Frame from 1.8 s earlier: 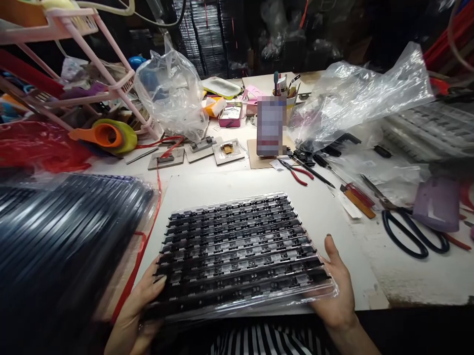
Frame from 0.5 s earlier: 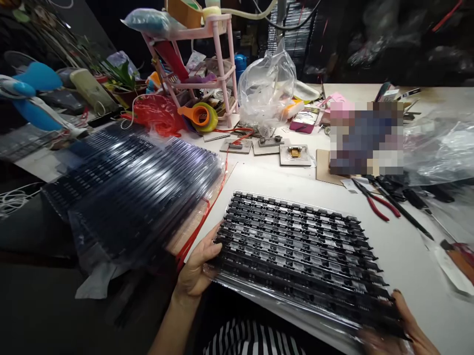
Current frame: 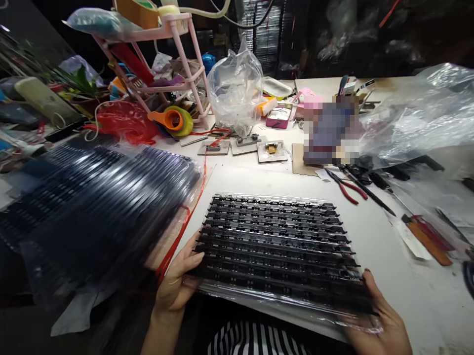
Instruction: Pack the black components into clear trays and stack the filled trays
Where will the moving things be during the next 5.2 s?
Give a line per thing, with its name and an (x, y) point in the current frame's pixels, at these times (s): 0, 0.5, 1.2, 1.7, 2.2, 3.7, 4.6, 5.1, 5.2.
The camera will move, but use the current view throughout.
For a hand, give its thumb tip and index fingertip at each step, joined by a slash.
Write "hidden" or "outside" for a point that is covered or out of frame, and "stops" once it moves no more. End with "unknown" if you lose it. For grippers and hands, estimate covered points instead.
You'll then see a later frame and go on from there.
clear plastic tray: (276, 250) (271, 247) (272, 247) (281, 247) (278, 246) (282, 239) (283, 243) stops
set of black component strips: (276, 248) (272, 244) (272, 245) (281, 244) (278, 243) (282, 236) (283, 240) stops
left hand: (201, 250)/(203, 224) (203, 248)/(202, 225) (208, 250)/(206, 226) (205, 264)/(207, 233) (203, 262)/(206, 232) (207, 252)/(205, 226) (206, 260)/(209, 235) (208, 254)/(211, 232) (207, 254)/(210, 232)
right hand: (356, 273)/(355, 260) (360, 268)/(347, 255) (361, 267)/(345, 255) (373, 280)/(369, 265) (366, 276)/(363, 260) (380, 279)/(371, 261) (379, 281)/(359, 259) stops

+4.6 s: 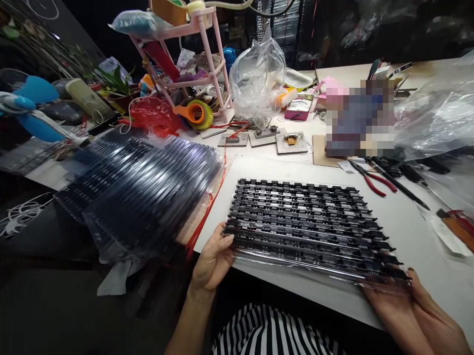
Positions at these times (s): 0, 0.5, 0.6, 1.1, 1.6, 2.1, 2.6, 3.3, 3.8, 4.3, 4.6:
clear plastic tray: (304, 227) (306, 227) (305, 227) (296, 218) (299, 218) (303, 218) (304, 223) (305, 218) (301, 217) (302, 217) (306, 217)
set of black component strips: (304, 224) (306, 224) (305, 224) (296, 215) (300, 215) (304, 215) (304, 220) (305, 214) (302, 213) (303, 213) (307, 214)
left hand: (232, 235)/(234, 215) (233, 231)/(235, 213) (233, 230)/(234, 213) (220, 227)/(224, 209) (222, 224)/(225, 209) (223, 227)/(229, 211) (221, 227)/(232, 220) (220, 227)/(232, 230) (213, 222)/(229, 224) (213, 222)/(228, 225) (217, 224)/(233, 223)
right hand: (405, 268)/(384, 248) (408, 269)/(389, 248) (406, 269)/(388, 247) (399, 267)/(383, 245) (408, 266)/(389, 245) (406, 267)/(393, 244) (406, 277)/(388, 253) (412, 274)/(388, 266) (431, 275)/(396, 270) (445, 282)/(405, 273) (441, 283)/(405, 271)

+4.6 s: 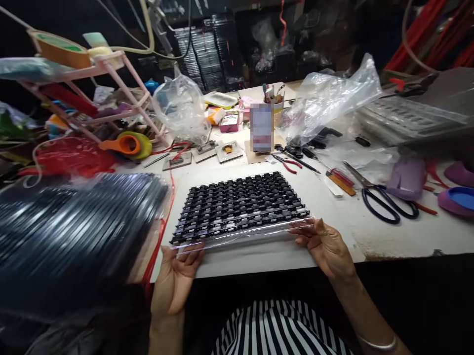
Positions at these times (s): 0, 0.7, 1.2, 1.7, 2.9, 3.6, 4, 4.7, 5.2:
clear plastic tray: (238, 209) (237, 210) (229, 226) (230, 225) (244, 216) (236, 221) (236, 216) (237, 214) (238, 220)
set of black component strips: (238, 206) (237, 206) (229, 225) (230, 224) (244, 215) (236, 219) (236, 213) (237, 213) (238, 217)
left hand: (168, 248)/(180, 239) (167, 247)/(179, 248) (175, 244)/(179, 229) (194, 260)/(191, 240) (177, 232)/(178, 223) (180, 207)/(181, 200) (168, 208)/(171, 200) (167, 209)/(167, 198) (181, 209)/(181, 202)
right hand: (316, 219)/(302, 220) (313, 222)/(304, 223) (253, 293)/(249, 307) (281, 204)/(275, 198) (306, 213)/(305, 206) (285, 198)/(281, 190) (301, 191)/(290, 185) (307, 189)/(295, 183) (289, 199)/(284, 191)

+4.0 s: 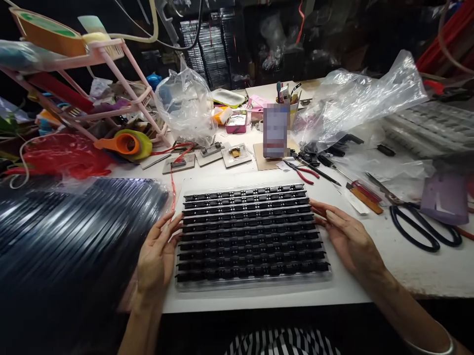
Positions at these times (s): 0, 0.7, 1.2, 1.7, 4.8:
clear plastic tray: (250, 237) (252, 236) (251, 240) (252, 240) (259, 245)
set of black component strips: (250, 234) (252, 234) (250, 236) (252, 237) (258, 242)
left hand: (170, 224)/(173, 214) (169, 226)/(169, 211) (185, 224)/(185, 214) (175, 266)/(173, 250) unknown
right hand: (329, 211)/(314, 202) (339, 210)/(323, 202) (314, 220)/(306, 207) (333, 250)/(325, 232) (272, 339)/(239, 280)

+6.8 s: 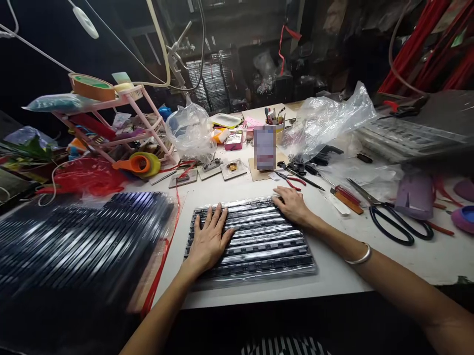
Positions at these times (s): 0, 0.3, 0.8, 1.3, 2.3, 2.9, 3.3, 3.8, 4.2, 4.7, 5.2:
clear plastic tray: (248, 243) (248, 243) (248, 243) (248, 245) (248, 248) (250, 249) (245, 247) (246, 245) (254, 198) (284, 182) (252, 211)
set of black component strips: (248, 241) (248, 241) (248, 241) (248, 242) (248, 250) (250, 249) (246, 247) stops
clear plastic tray: (248, 238) (250, 239) (249, 239) (248, 239) (248, 254) (251, 255) (246, 253) stops
left hand: (232, 228)/(227, 208) (231, 227)/(235, 213) (249, 229)/(240, 207) (196, 236)/(198, 224) (150, 271)/(163, 260) (192, 252)/(187, 242) (189, 257)/(188, 242) (189, 263)/(190, 245) (160, 262)/(174, 248) (177, 255)/(183, 246) (172, 243)/(187, 237)
right hand: (274, 197)/(271, 190) (274, 201)/(270, 193) (258, 234)/(253, 207) (281, 228)/(274, 212) (340, 232)/(319, 219) (301, 230)/(297, 221) (300, 231)/(295, 226) (297, 224)/(295, 212) (320, 200)/(315, 185) (331, 202)/(327, 191) (323, 191)/(321, 168)

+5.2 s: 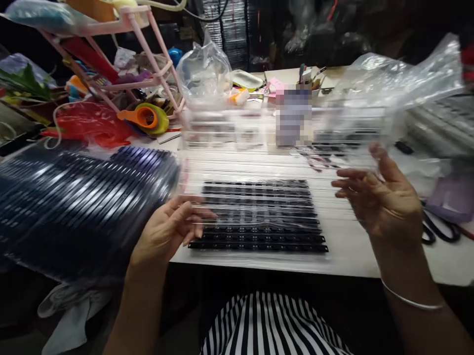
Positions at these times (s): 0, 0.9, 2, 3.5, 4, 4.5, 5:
clear plastic tray: (281, 182) (148, 182) (122, 193) (269, 221) (264, 220) (257, 217) (254, 214)
left hand: (186, 203)/(200, 200) (147, 227)/(150, 219) (178, 240)/(181, 228) (186, 230)/(189, 216) (211, 208)/(208, 192) (234, 214)/(228, 191) (237, 217)/(230, 191)
right hand: (370, 173)/(372, 145) (338, 215)/(330, 204) (327, 221)/(325, 209) (319, 207)/(321, 190) (309, 197)/(312, 182) (288, 207)/(291, 182) (271, 208)/(273, 180)

